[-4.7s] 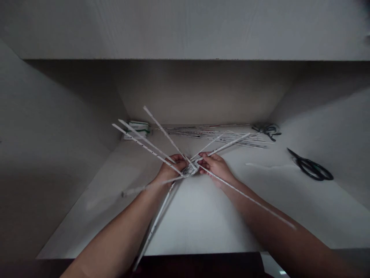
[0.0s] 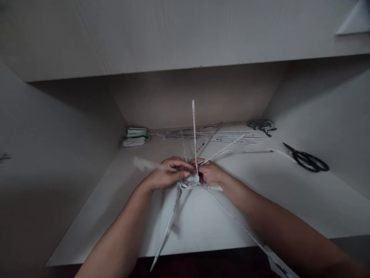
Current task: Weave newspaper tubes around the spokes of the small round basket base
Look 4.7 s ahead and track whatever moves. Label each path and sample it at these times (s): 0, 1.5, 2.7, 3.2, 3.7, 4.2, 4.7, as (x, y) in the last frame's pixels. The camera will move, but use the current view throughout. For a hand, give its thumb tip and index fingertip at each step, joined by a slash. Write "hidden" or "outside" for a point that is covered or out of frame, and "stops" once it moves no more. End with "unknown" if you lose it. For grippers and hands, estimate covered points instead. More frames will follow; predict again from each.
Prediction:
woven newspaper basket base with long spokes: (190, 180) (191, 176) (191, 173) (189, 170) (188, 171) (187, 169) (190, 168)
left hand: (191, 175)/(195, 170) (190, 164)/(183, 166) (191, 166)/(190, 163) (190, 164)/(190, 161) (191, 162)/(190, 161) (186, 160)/(183, 157) (190, 161)/(188, 156)
right hand: (190, 169)/(190, 165) (189, 164)/(192, 164) (191, 161)/(193, 165) (193, 159)/(194, 158) (192, 160)/(195, 162) (192, 159)/(193, 161) (194, 157)/(197, 160)

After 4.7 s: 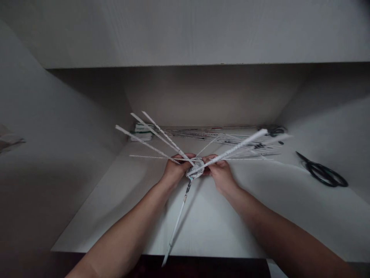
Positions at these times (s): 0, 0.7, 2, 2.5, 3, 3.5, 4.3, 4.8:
woven newspaper basket base with long spokes: (196, 168) (194, 169) (197, 170) (195, 172) (194, 174) (194, 174) (198, 168) (208, 163)
left hand: (197, 162)/(195, 157) (196, 162)/(194, 159) (195, 163)/(194, 160) (196, 161)/(195, 160) (195, 161)/(192, 159) (196, 163)/(195, 165) (193, 155)/(195, 160) (200, 168)/(204, 163)
right hand: (202, 158)/(204, 161) (205, 156)/(208, 150) (202, 158)/(203, 158) (200, 161)/(200, 160) (198, 162)/(198, 161) (197, 162)/(200, 164) (202, 159)/(204, 160) (211, 156)/(214, 156)

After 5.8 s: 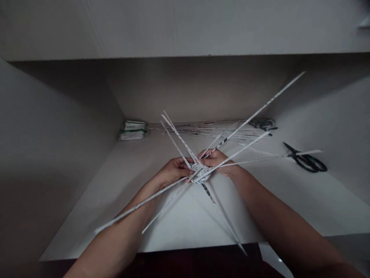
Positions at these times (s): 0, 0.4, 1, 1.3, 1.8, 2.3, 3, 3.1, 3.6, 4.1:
woven newspaper basket base with long spokes: (200, 173) (199, 172) (196, 172) (197, 173) (193, 174) (191, 173) (190, 171) stops
left hand: (197, 174)/(196, 164) (198, 172)/(195, 163) (197, 172)/(195, 162) (199, 180)/(199, 162) (195, 166)/(190, 166) (190, 164)/(186, 165) (193, 164)/(189, 161) (193, 163)/(190, 160) (192, 164)/(190, 160) (189, 162)/(190, 158)
right hand: (197, 162)/(198, 160) (197, 163)/(197, 159) (196, 162)/(198, 159) (195, 163)/(196, 161) (192, 166)/(194, 160) (192, 169)/(192, 164) (194, 159)/(196, 161) (194, 157)/(197, 160) (194, 155)/(197, 154) (195, 154)/(195, 160)

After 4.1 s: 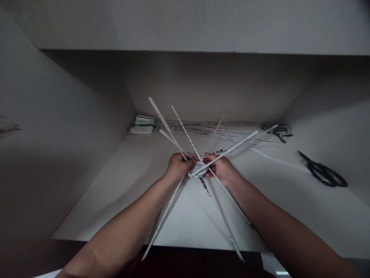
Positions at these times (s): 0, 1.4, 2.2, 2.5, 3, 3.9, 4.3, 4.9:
left hand: (198, 161)/(198, 157) (196, 161)/(196, 159) (201, 159)/(200, 157) (199, 162)/(198, 159) (193, 153)/(193, 156) (194, 154)/(198, 154) (200, 162)/(199, 157) (201, 162)/(201, 161)
right hand: (203, 154)/(203, 160) (200, 158)/(199, 158) (202, 159)/(202, 157) (200, 160)/(202, 157) (199, 163)/(199, 161) (202, 160)/(205, 160) (198, 165)/(204, 164) (198, 163)/(201, 163)

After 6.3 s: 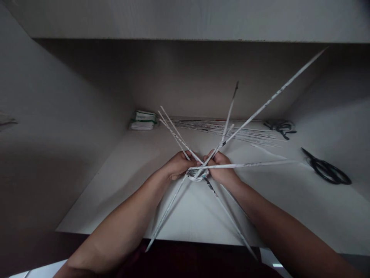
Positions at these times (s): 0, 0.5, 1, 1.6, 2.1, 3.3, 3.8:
woven newspaper basket base with long spokes: (198, 172) (188, 156) (191, 155) (198, 153) (203, 157) (200, 159) (198, 156)
left hand: (205, 165)/(200, 162) (189, 147)/(184, 147) (189, 146)/(186, 147) (193, 151)/(190, 150) (195, 154)/(190, 153) (195, 153)/(192, 153) (194, 149)/(190, 150)
right hand: (203, 157)/(206, 161) (212, 146)/(209, 147) (185, 184)/(173, 190) (201, 166)/(202, 168) (190, 177)/(185, 160) (204, 170)/(197, 165) (198, 160)/(206, 169)

